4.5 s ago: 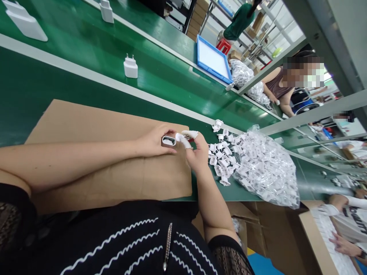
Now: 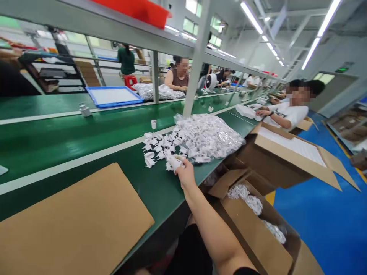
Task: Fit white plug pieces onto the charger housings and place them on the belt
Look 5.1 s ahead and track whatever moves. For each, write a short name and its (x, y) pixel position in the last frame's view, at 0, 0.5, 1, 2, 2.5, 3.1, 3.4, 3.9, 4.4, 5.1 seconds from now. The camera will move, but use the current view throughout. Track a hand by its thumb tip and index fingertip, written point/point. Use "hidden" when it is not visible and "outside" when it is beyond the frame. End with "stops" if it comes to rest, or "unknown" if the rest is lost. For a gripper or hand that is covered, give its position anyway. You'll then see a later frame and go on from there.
white charger housing: (154, 124) (154, 124) (154, 124) (154, 124) (154, 124) (154, 124) (154, 124) (154, 124) (141, 140) (105, 189)
handful of white plug pieces: (174, 163) (177, 163) (175, 164) (181, 161) (115, 184) (104, 183) (114, 173) (112, 179) (106, 188) (111, 170)
right hand: (172, 164)/(171, 157) (172, 162)/(175, 157) (173, 165)/(175, 158) (176, 157)/(184, 156) (106, 191)/(107, 181) (92, 186)/(99, 185) (103, 177)/(102, 173) (111, 185)/(106, 183) (109, 192)/(104, 187) (102, 175)/(108, 167)

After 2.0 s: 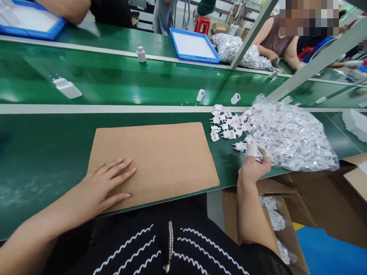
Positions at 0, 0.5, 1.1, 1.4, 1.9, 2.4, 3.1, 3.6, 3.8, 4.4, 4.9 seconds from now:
white charger housing: (201, 95) (201, 95) (201, 95) (201, 95) (201, 95) (186, 118) (172, 137) (171, 137) (171, 137) (173, 137) (170, 137)
handful of white plug pieces: (252, 150) (194, 141) (183, 134) (193, 130) (186, 133) (177, 136) (191, 126) (187, 132) (185, 133) (190, 137) (189, 130)
left hand: (128, 191)/(137, 167) (164, 145)/(167, 124) (155, 115)/(161, 115) (147, 111)/(152, 109) (149, 112)/(150, 105) unknown
right hand: (252, 144)/(256, 146) (188, 143)/(189, 135) (176, 132)/(178, 133) (185, 129)/(184, 125) (184, 137)/(181, 134) (179, 141)/(175, 135) (186, 127)/(187, 122) (178, 133)/(178, 128) (176, 133)/(177, 128) (192, 141)/(188, 137) (182, 132)/(186, 129)

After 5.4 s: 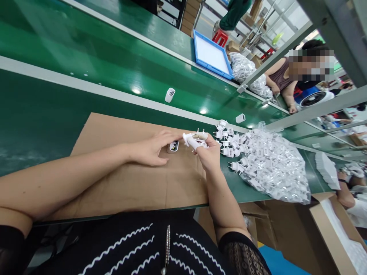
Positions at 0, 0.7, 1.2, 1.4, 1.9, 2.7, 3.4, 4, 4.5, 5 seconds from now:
white charger housing: (174, 146) (166, 146) (161, 148) (164, 151) (174, 127) hidden hidden hidden hidden hidden
white charger housing: (170, 95) (170, 95) (170, 95) (170, 95) (170, 95) (110, 76) (174, 149) stops
handful of white plug pieces: (195, 141) (187, 141) (186, 140) (185, 141) (196, 136) (186, 144) (189, 143) (187, 150) (185, 149) (181, 150)
left hand: (172, 158)/(187, 139) (178, 152)/(174, 149) (177, 152)/(175, 149) (177, 152)/(180, 143) (178, 125)/(173, 123) (127, 78)/(111, 74) (170, 160)/(181, 140) (175, 158)/(177, 147) (175, 157)/(175, 148) (174, 157)/(171, 154)
right hand: (188, 141)/(191, 137) (183, 146)/(179, 141) (182, 146)/(177, 141) (182, 148)/(180, 146) (190, 137)/(189, 127) (183, 146)/(181, 142) (184, 143)/(183, 134) (180, 149)/(182, 143) (180, 148)/(181, 142) (175, 147)/(174, 142)

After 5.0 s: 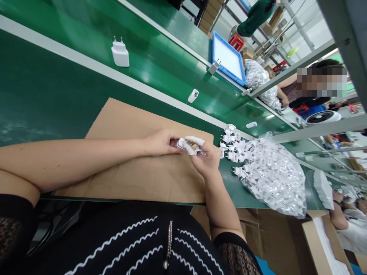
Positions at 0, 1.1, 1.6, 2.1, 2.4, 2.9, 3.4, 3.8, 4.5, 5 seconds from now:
white charger housing: (179, 144) (187, 97) (165, 80) stops
white charger housing: (193, 95) (193, 95) (185, 87) (178, 79) (207, 125) (198, 148) (191, 144) (198, 149) (189, 79) (183, 78)
white charger housing: (251, 125) (251, 125) (251, 125) (251, 125) (251, 125) (251, 125) (251, 125) (251, 125) (251, 125) (207, 97)
handful of white plug pieces: (192, 147) (211, 138) (203, 136) (196, 135) (206, 137) (201, 142) (192, 141) (195, 142) (221, 148) (217, 144)
left hand: (183, 153)/(179, 150) (194, 107)/(189, 104) unknown
right hand: (187, 143)/(186, 138) (209, 128)/(207, 130) unknown

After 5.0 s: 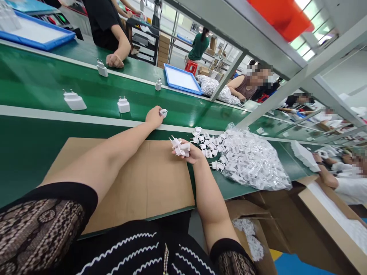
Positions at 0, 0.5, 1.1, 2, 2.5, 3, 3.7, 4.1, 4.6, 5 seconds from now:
white charger housing: (163, 113) (152, 142) (141, 143) (142, 152) (137, 151) (146, 153) (133, 105) (22, 91) stops
handful of white plug pieces: (181, 147) (176, 150) (159, 160) (165, 150) (156, 151) (158, 151) (167, 144) (174, 140) (174, 144) (172, 144)
left hand: (166, 118)/(164, 111) (152, 145)/(152, 138) (149, 150)/(149, 144) (153, 159)/(152, 154) (155, 158)/(149, 158) (153, 158)/(149, 158) (137, 116)/(128, 104) (160, 144)/(162, 142) (161, 153)/(166, 149) (158, 153)/(166, 148)
right hand: (181, 147)/(177, 143) (170, 150)/(169, 143) (159, 165)/(153, 158) (159, 148)/(161, 146) (155, 153)/(152, 151) (153, 154)/(151, 148) (160, 145)/(162, 139) (169, 138)/(169, 136) (169, 143)/(171, 137) (169, 147)/(169, 136)

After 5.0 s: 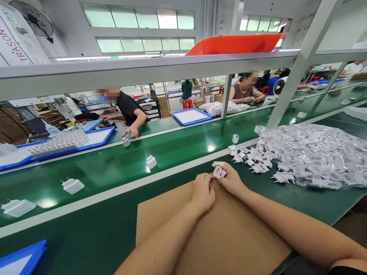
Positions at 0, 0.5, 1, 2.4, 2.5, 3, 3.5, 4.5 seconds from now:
white charger housing: (235, 139) (235, 139) (235, 139) (235, 139) (235, 139) (235, 139) (235, 139) (195, 165)
handful of white plug pieces: (219, 172) (218, 172) (238, 144) (247, 147) (253, 143) (226, 178) (225, 180) (222, 184)
left hand: (211, 187)/(216, 180) (212, 189)/(215, 181) (212, 186)/(215, 183) (213, 186)/(217, 184) (213, 186)/(217, 184) (213, 184)/(216, 180) (204, 166)/(200, 162) (203, 168)/(195, 165)
right hand: (218, 176)/(212, 165) (217, 175)/(210, 165) (235, 144)/(235, 141) (242, 142)/(245, 145) (251, 134)/(247, 140) (217, 172)/(216, 171) unknown

